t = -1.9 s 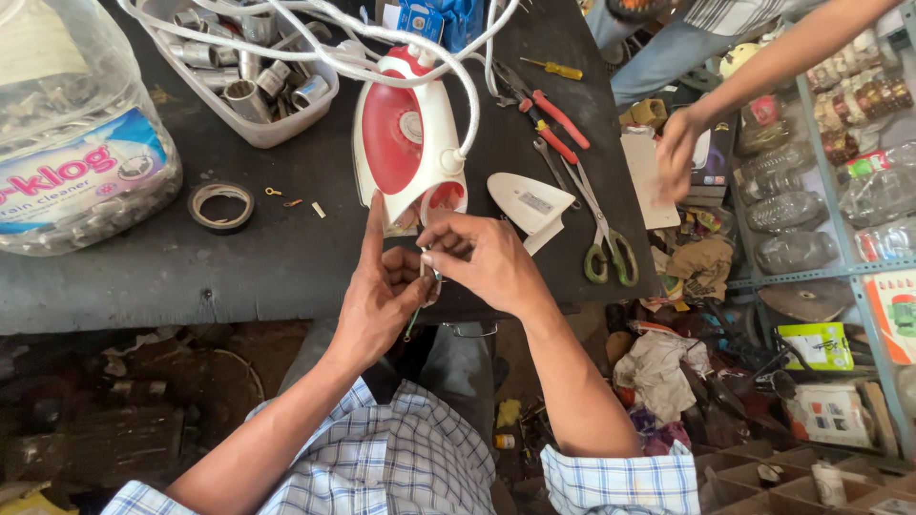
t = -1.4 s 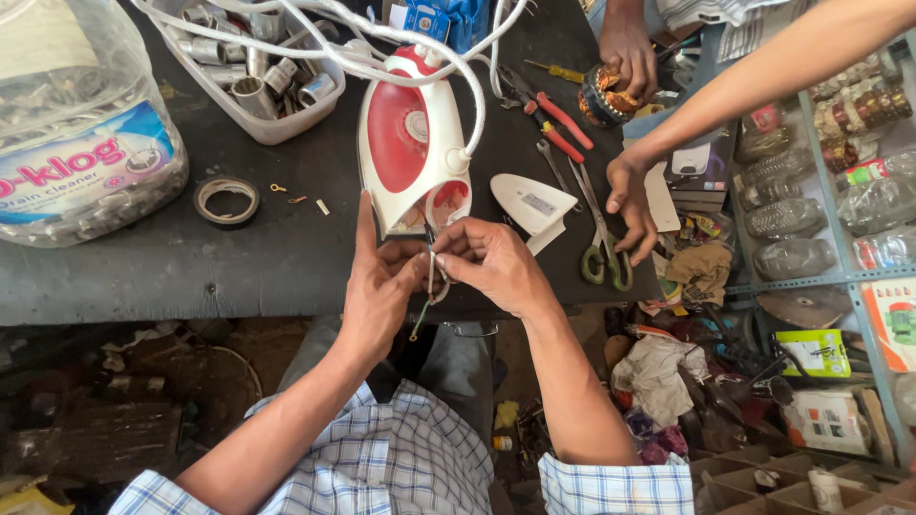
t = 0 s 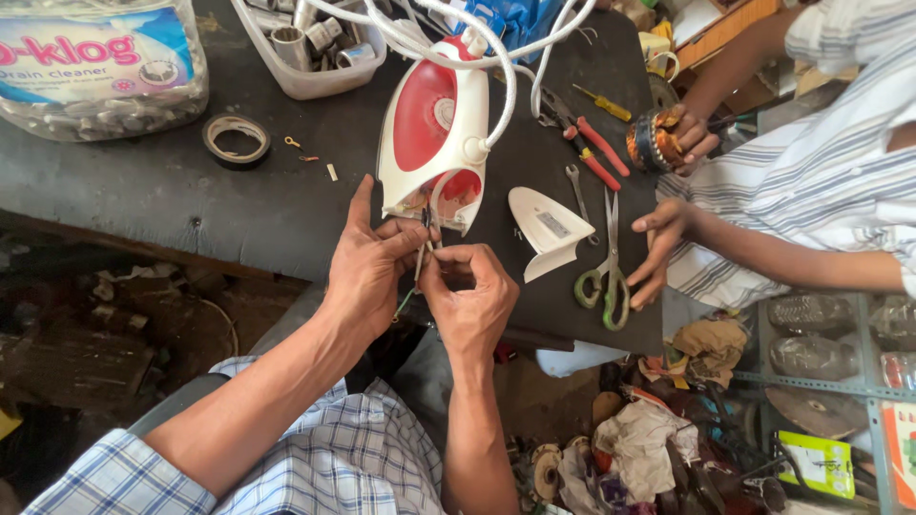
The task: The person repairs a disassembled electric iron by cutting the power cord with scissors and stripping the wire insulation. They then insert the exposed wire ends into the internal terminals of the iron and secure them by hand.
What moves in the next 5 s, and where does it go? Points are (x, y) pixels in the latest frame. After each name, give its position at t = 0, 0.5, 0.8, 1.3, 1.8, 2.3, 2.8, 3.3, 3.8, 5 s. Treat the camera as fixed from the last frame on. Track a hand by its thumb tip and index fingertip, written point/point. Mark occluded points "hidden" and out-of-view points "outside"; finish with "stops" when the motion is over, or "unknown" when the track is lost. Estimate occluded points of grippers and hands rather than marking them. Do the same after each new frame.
right hand: (430, 257)/(439, 254) (431, 264)/(440, 260) (438, 258)/(441, 255) (431, 238)/(436, 231) (425, 247)/(430, 240) (417, 237)/(422, 232) (414, 251)/(423, 248) (417, 256)/(426, 243) (419, 242)/(426, 237) (412, 269)/(422, 249)

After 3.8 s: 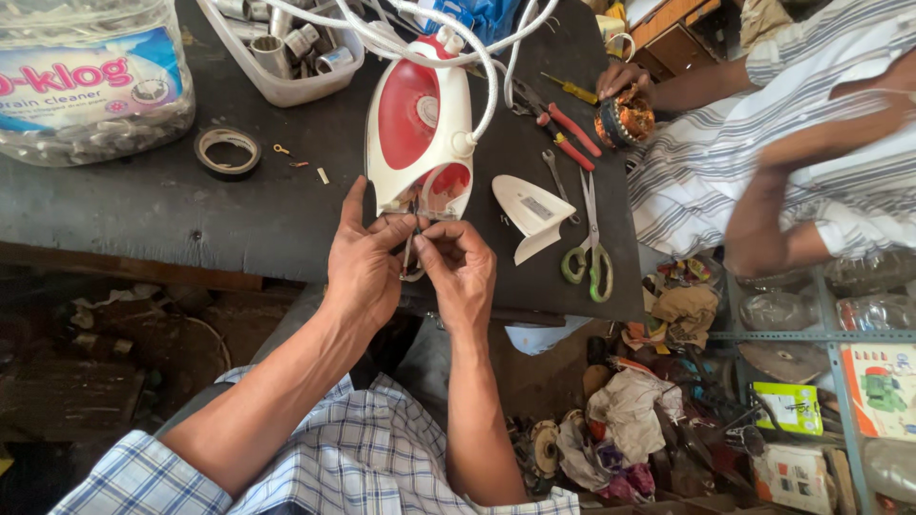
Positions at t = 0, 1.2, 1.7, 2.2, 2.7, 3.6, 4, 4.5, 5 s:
red and white electric iron: (419, 127) (419, 127) (419, 127) (419, 127) (419, 127) (487, 170) (434, 130) (436, 117) (437, 113)
white power cord: (414, 246) (428, 234) (438, 227) (446, 224) (448, 238) (502, 263) (463, 224) (467, 215) (469, 214)
ring terminal with green wire stub: hidden hidden hidden hidden (441, 269) (520, 279) stops
left hand: (405, 219)/(362, 180) (408, 242)/(372, 197) (411, 237)/(383, 195) (415, 254)/(374, 199) (415, 250)/(388, 195) (553, 193)/(544, 187) (522, 126)/(522, 123) (526, 107)/(530, 108) (528, 112)/(533, 104)
right hand: (418, 241)/(424, 236) (415, 269)/(424, 248) (425, 284)/(429, 251) (442, 271)/(434, 253) (468, 261)/(448, 243) (488, 254)/(502, 252) (441, 198)/(456, 200) (449, 194)/(466, 192) (456, 191)/(466, 186)

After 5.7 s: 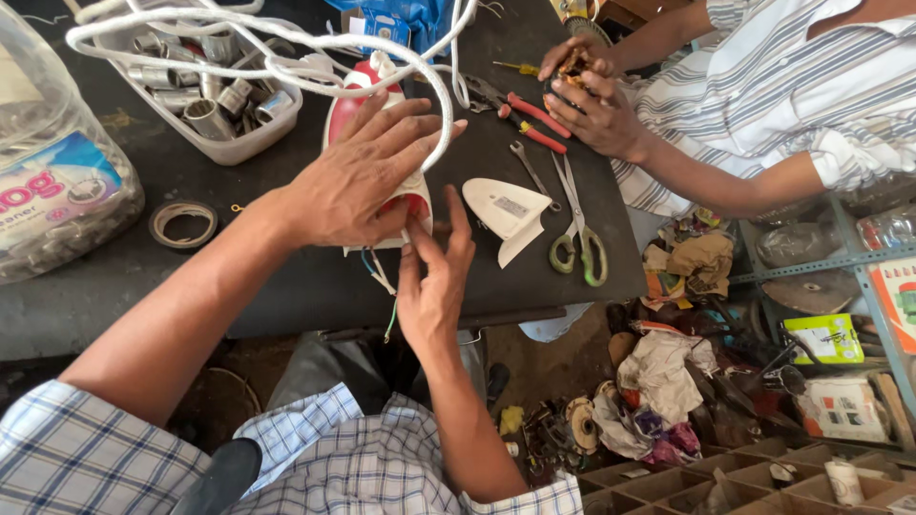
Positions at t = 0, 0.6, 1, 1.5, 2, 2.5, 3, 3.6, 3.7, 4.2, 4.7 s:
green-handled scissors: (578, 225) (578, 225) (578, 225) (578, 225) (578, 225) (578, 225) (578, 225) (578, 225) (578, 225) (584, 240) (515, 339)
red and white electric iron: (372, 136) (372, 145) (374, 147) (371, 151) stops
white power cord: (409, 246) (414, 270) (405, 261) (417, 258) (423, 245) (425, 248) (414, 232) (425, 259) stops
left hand: (410, 211)/(456, 123) (410, 202)/(448, 129) (409, 202)/(445, 131) (414, 221)/(441, 129) (368, 247)/(402, 147) (368, 271)/(345, 206) (353, 257)/(309, 188) (353, 271)/(308, 201) (353, 272)/(310, 204) (357, 278)/(321, 206) (351, 281)/(289, 216)
right hand: (406, 247)/(404, 215) (429, 267)/(406, 244) (416, 250)/(407, 233) (416, 250)/(410, 224) (428, 287)/(400, 271) (428, 295)/(406, 275) (388, 268)/(391, 254) (494, 241)/(502, 232) (560, 240)/(563, 225) (591, 275)/(606, 214) (554, 405)/(517, 330)

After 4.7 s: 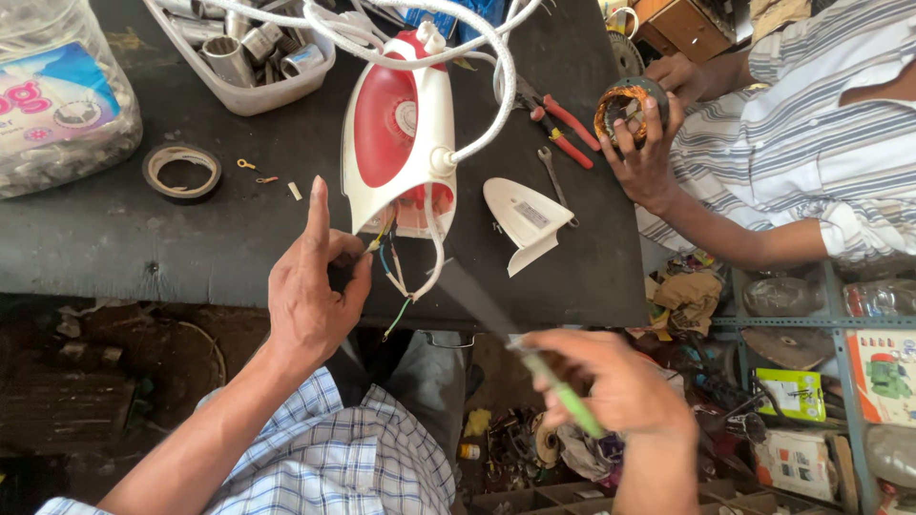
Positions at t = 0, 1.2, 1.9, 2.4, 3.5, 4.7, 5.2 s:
green-handled scissors: (527, 355) (464, 278) (465, 282) (482, 319) (436, 311) (414, 301) (408, 298)
small pale wire connector cap: (374, 246) (381, 261) (382, 263) (323, 238) hidden hidden hidden
left hand: (360, 258)/(312, 181) (368, 271)/(316, 198) (372, 271)/(325, 213) (322, 252)/(266, 187) (374, 216)/(434, 172) (404, 200)/(427, 163) (404, 193)/(428, 147)
right hand: (545, 424)/(520, 340) (490, 310)/(449, 292) (476, 328)/(449, 279) (509, 389)/(477, 326) (390, 365)/(448, 313) (363, 352)/(419, 301) (359, 348)/(411, 299)

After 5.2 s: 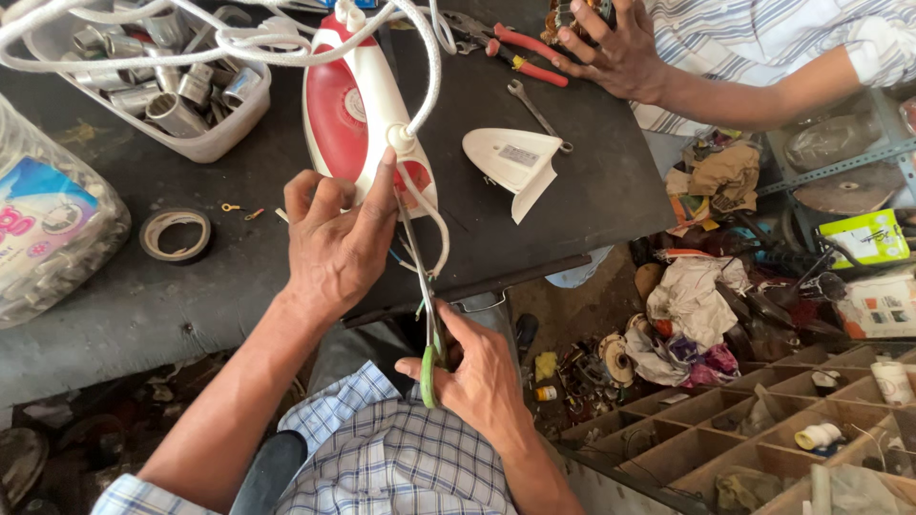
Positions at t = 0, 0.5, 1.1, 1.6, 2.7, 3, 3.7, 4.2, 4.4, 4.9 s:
green-handled scissors: (428, 308) (430, 291) (438, 303) (554, 300) (569, 308) (533, 394) (445, 385) (423, 372) (425, 371) (442, 396)
ring terminal with green wire stub: (423, 339) (423, 339) (423, 339) (423, 339) hidden hidden (384, 319) (384, 329) (383, 328) (325, 300)
left hand: (390, 202)/(396, 150) (389, 208)/(389, 149) (391, 207)/(395, 153) (403, 233)/(433, 194) (428, 337)/(484, 292) (417, 358)/(453, 310) (385, 327)/(348, 271) (382, 334)/(335, 275) (379, 333)/(327, 274) (316, 302)/(278, 237)
right hand: (399, 365)/(433, 300) (401, 345)/(445, 290) (403, 371)/(447, 302) (529, 340)/(539, 297) (567, 358)/(563, 306) (564, 451)/(522, 393) (470, 456)/(441, 375) (418, 439)/(422, 346) (422, 441)/(422, 348) (459, 471)/(440, 374)

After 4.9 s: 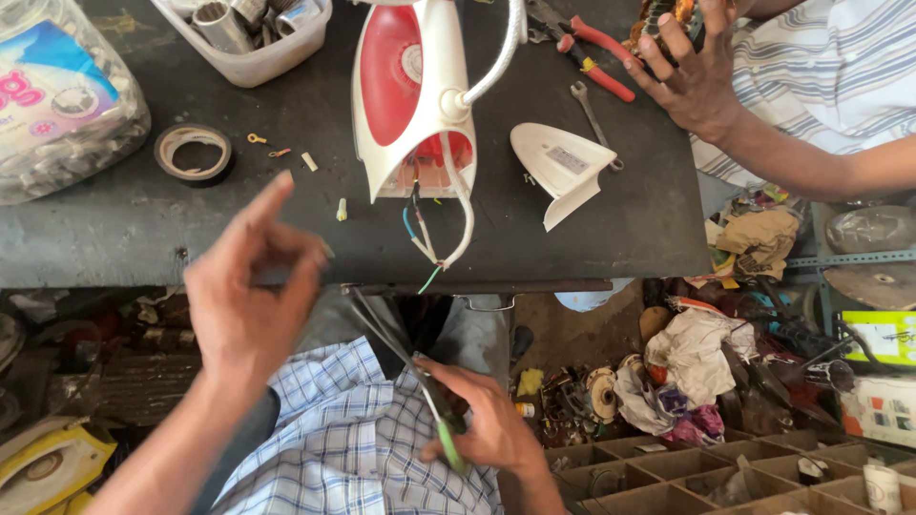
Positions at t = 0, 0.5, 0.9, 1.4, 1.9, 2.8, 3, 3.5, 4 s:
green-handled scissors: (419, 379) (504, 375) (491, 350) (478, 299) (478, 299) (638, 230) (626, 193) (627, 234) (627, 234)
white power cord: (468, 215) (468, 215) (477, 204) (474, 211) (476, 211) (467, 212) (455, 213) (455, 198) (456, 211)
ring terminal with green wire stub: (325, 252) (275, 183) stops
left hand: (314, 250)/(290, 173) (412, 300)/(478, 273) (466, 282)/(508, 212) (457, 277)/(470, 177) (455, 278)/(456, 172) (431, 255)/(387, 163) (420, 251)/(366, 162) (425, 286)/(424, 273) (418, 296)/(419, 292)
right hand: (418, 459)/(423, 357) (489, 455)/(496, 357) (443, 395)/(506, 324) (440, 354)/(501, 298) (444, 356)/(498, 298) (624, 268)/(651, 231) (600, 231)/(610, 204) (315, 194)/(308, 182) (272, 169)/(267, 142)

